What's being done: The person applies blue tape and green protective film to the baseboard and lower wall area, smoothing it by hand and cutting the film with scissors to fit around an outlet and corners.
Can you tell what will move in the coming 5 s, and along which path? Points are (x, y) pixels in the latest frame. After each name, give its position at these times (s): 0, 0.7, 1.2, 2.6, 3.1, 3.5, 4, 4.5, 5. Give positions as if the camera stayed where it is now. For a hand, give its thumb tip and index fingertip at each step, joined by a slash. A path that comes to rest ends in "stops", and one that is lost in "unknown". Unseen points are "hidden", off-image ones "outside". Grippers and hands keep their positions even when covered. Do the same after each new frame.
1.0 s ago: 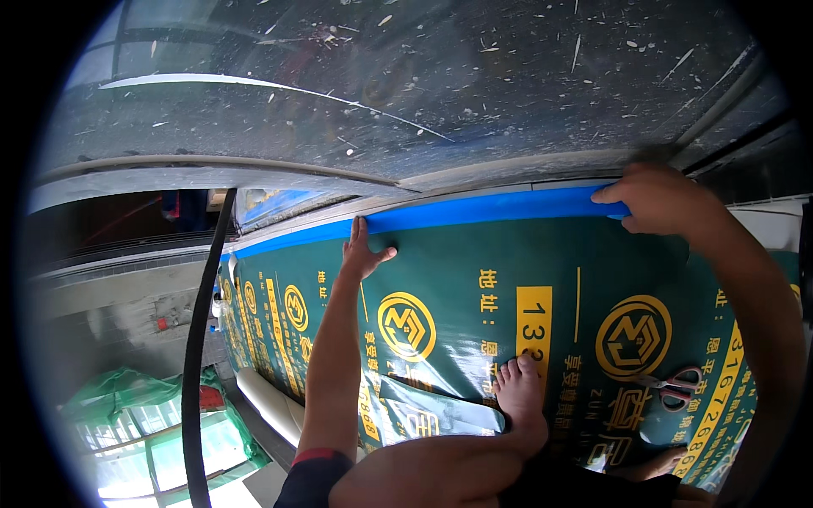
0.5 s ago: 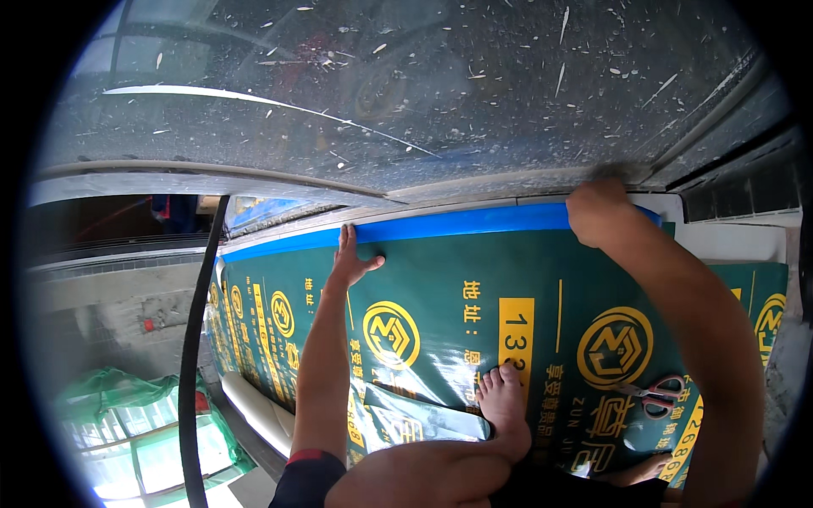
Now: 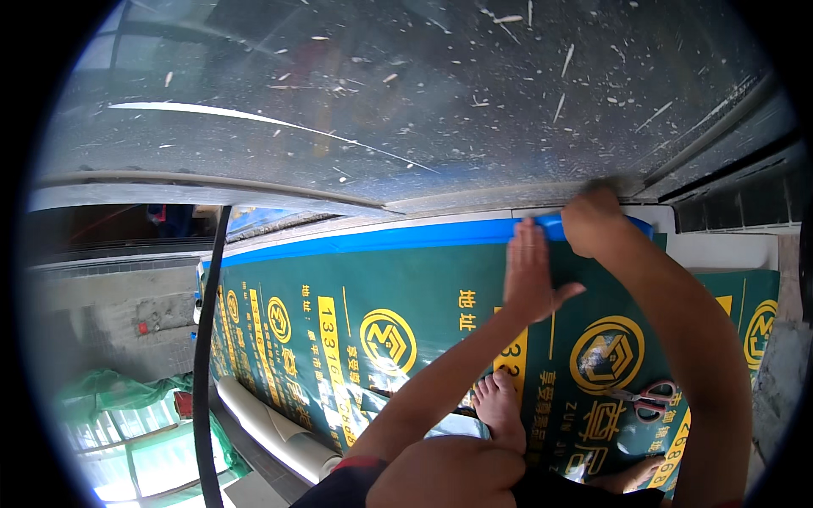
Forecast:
blue tape roll: (635, 229) (650, 238) (681, 246) (695, 271) (695, 274) (697, 276) (700, 274) (731, 333) (680, 374)
left hand: (578, 284)/(529, 224) (585, 292)/(557, 225) (619, 298)/(615, 224) (664, 239)/(669, 231) (662, 237)/(662, 238) (663, 245)/(665, 245) (666, 240)/(665, 239) (659, 230)/(664, 229) (655, 238)/(668, 216)
right hand: (581, 235)/(580, 231) (649, 260)/(635, 215) (661, 245)/(678, 231) (670, 251)/(676, 242) (670, 246)/(675, 243) (676, 248)/(677, 249) (694, 246)/(695, 245) (743, 332)/(742, 323) (692, 376)/(693, 368)

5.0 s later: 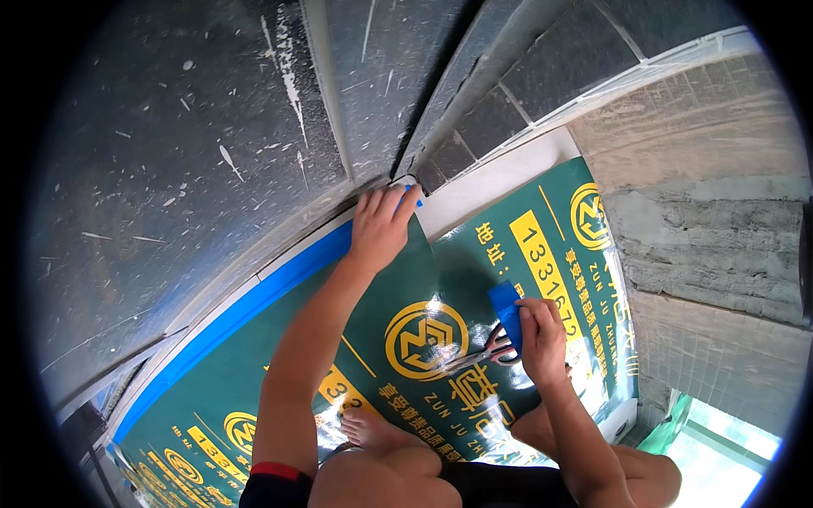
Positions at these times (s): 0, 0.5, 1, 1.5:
blue tape roll: (509, 316) (460, 339) (430, 347) (430, 346)
left hand: (409, 212)/(411, 186) (453, 250)/(425, 196) (273, 344)/(237, 313) (422, 341)/(408, 321)
right hand: (525, 311)/(520, 303) (480, 330)/(473, 326) (442, 341)/(439, 328) (434, 372)/(430, 314)

